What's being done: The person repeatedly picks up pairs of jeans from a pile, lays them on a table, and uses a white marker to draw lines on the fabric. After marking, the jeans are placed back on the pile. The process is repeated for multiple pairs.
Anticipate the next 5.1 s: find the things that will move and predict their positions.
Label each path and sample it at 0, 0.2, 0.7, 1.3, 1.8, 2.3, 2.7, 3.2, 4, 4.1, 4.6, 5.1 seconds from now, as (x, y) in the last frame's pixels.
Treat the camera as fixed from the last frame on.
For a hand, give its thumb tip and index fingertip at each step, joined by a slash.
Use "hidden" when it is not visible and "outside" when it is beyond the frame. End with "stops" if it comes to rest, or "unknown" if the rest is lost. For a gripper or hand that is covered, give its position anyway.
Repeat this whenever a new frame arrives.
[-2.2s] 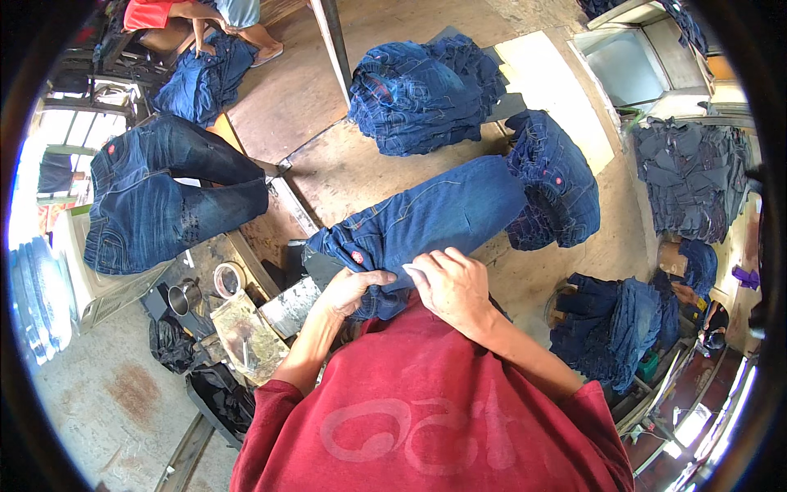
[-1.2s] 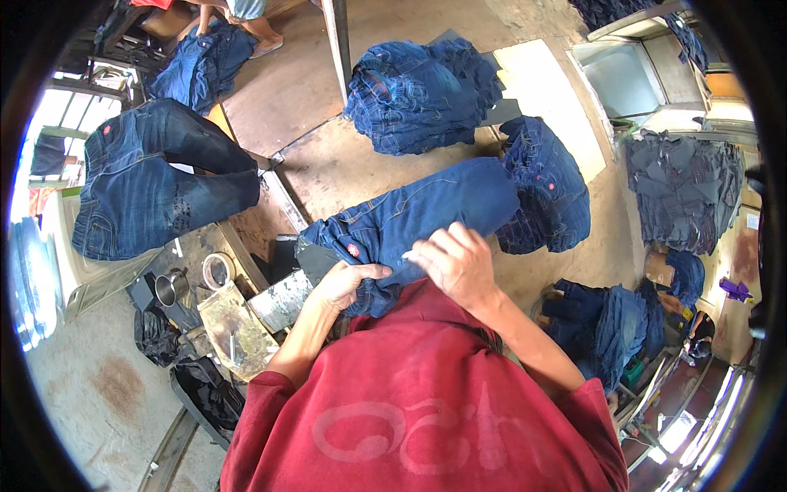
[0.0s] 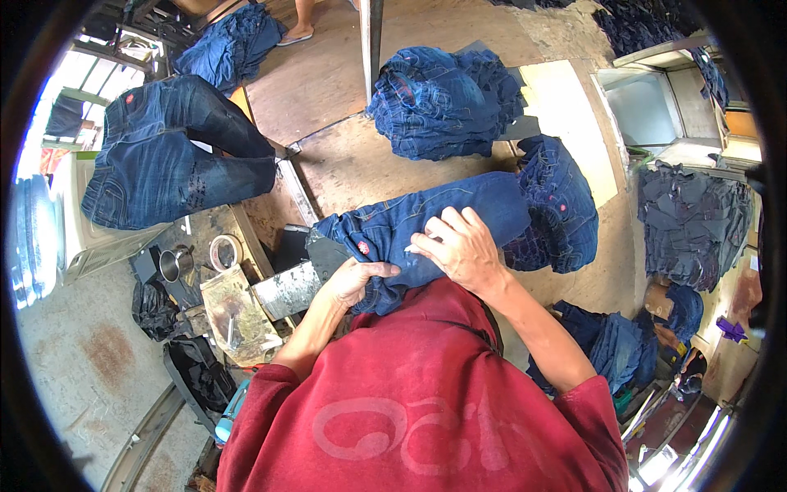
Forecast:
blue jeans with red label: (409, 229) (410, 229) (426, 231) (450, 222) (465, 216) (455, 216) (454, 216) (457, 215) (529, 169) (520, 173) (443, 214) (424, 233)
white marker: (414, 250) (415, 252) (487, 204) (489, 213) (501, 214) (485, 236) (474, 234) (507, 234) (598, 168) (569, 192) (467, 263) (490, 246)
left hand: (391, 274)/(397, 256) (391, 273)/(397, 254) (365, 202)/(355, 201) (447, 252)/(441, 248) (461, 241)/(452, 226) (438, 259)/(448, 242) (439, 252)/(442, 251) (442, 252)/(449, 244) (502, 194)/(503, 187) (488, 174)/(498, 173) (406, 261)/(407, 243) (335, 243)/(308, 231)
right hand: (417, 252)/(421, 243) (417, 252)/(419, 241) (486, 197)/(477, 205) (490, 203)/(480, 208) (502, 219)/(495, 218) (484, 247)/(489, 240) (471, 251)/(477, 247) (503, 244)/(511, 238) (581, 158)/(585, 167) (553, 190)/(564, 193) (456, 292)/(454, 275) (485, 248)/(489, 241)

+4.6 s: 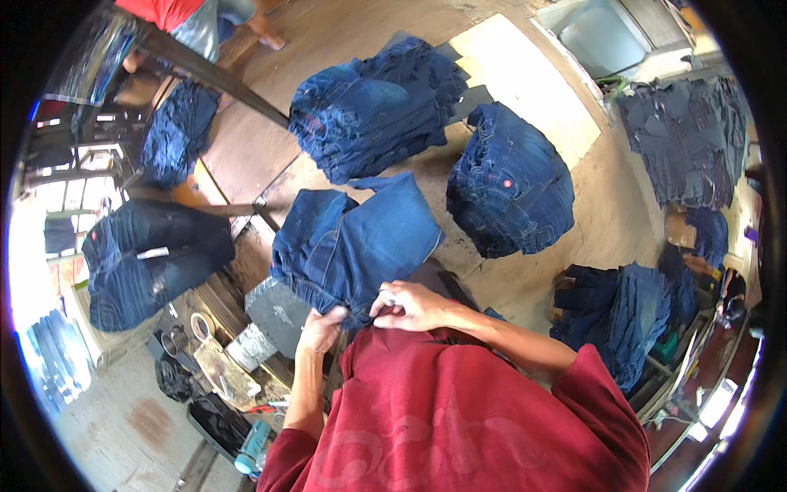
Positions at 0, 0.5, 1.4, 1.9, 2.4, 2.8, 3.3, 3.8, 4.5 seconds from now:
blue jeans with red label: (353, 246) (340, 270) (337, 264) (344, 267) stops
white marker: (386, 289) (401, 267) (340, 266) (353, 276) (363, 287) (360, 280) (363, 282) (365, 283) (363, 276)
left hand: (331, 301)/(334, 281) (266, 302)/(246, 297) (353, 197)/(338, 214) stops
right hand: (377, 321)/(377, 304) (396, 271)/(400, 262) (344, 271)/(340, 268) (357, 279)/(350, 273) (365, 288)/(356, 280) (364, 285)/(359, 283) (366, 284)/(361, 282) stops

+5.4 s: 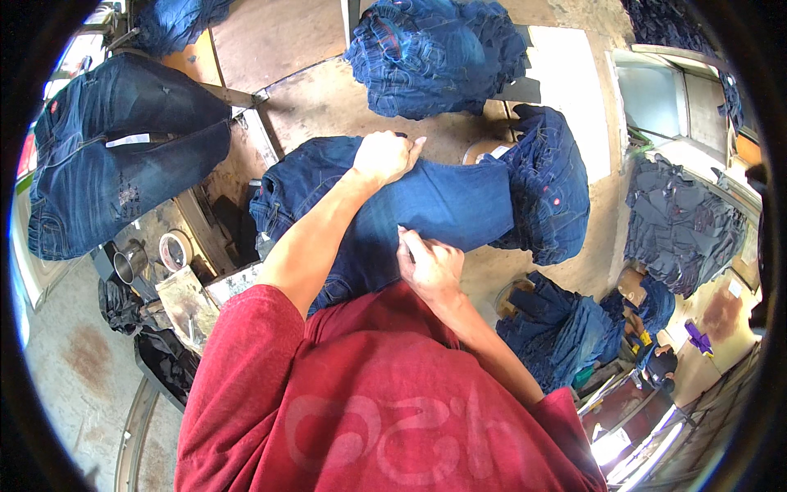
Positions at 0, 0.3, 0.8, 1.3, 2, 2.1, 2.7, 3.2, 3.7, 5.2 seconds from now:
blue jeans with red label: (389, 215) (390, 217) (390, 224) (387, 228) (372, 210) (371, 208) (383, 206) (381, 202) (381, 198) (528, 146)
white marker: (405, 236) (407, 240) (465, 252) (465, 236) (417, 216) (419, 214) (458, 268) (416, 286) (402, 303) (694, 194)
left hand: (422, 142)/(401, 156) (422, 143)/(399, 156) (345, 178)/(315, 167) (350, 287)/(334, 263) (383, 269)/(375, 249) (380, 275)/(372, 251) (394, 274)/(395, 253) (382, 297)/(395, 274) (380, 298)/(392, 271) (479, 157)/(479, 140)
right hand: (405, 239)/(406, 238) (409, 246)/(406, 243) (460, 259)/(462, 243) (462, 240)/(466, 233) (402, 245)/(421, 214) (402, 242)/(425, 210) (463, 281)/(468, 271) (414, 306)/(420, 303) (401, 321)/(405, 306) (687, 167)/(682, 183)

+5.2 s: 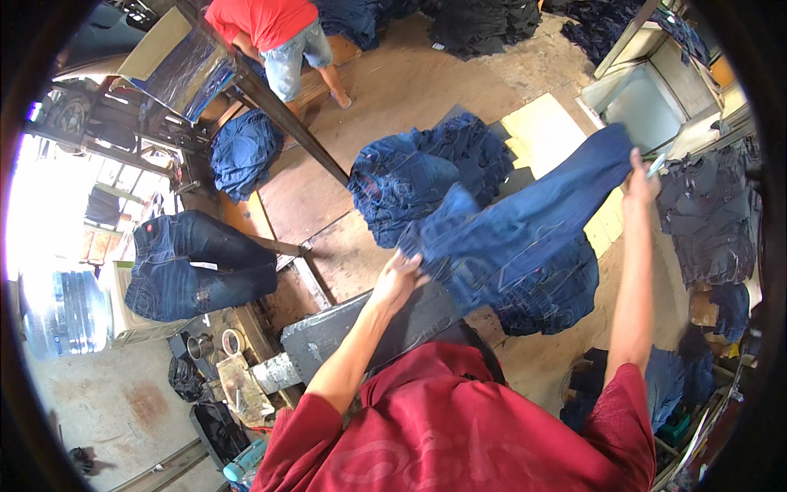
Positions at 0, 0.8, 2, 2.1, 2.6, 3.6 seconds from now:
blue jeans with red label: (510, 231) (420, 188) stops
blue jeans with red label: (550, 285) (548, 261) (413, 307) (386, 323) (414, 302) (391, 315)
white marker: (655, 166) (539, 286) (415, 347) (495, 308) (452, 322) (348, 346)
left hand: (418, 255)/(419, 243) (327, 264)/(323, 258) (325, 314)/(335, 311) (309, 323)/(316, 321) (395, 319)/(381, 304) (475, 320)/(476, 303)
right hand: (633, 148)/(639, 166) (529, 314)/(545, 289) (403, 365)/(413, 351) (465, 309)/(471, 314) (514, 250)/(503, 257) (360, 336)/(349, 327)

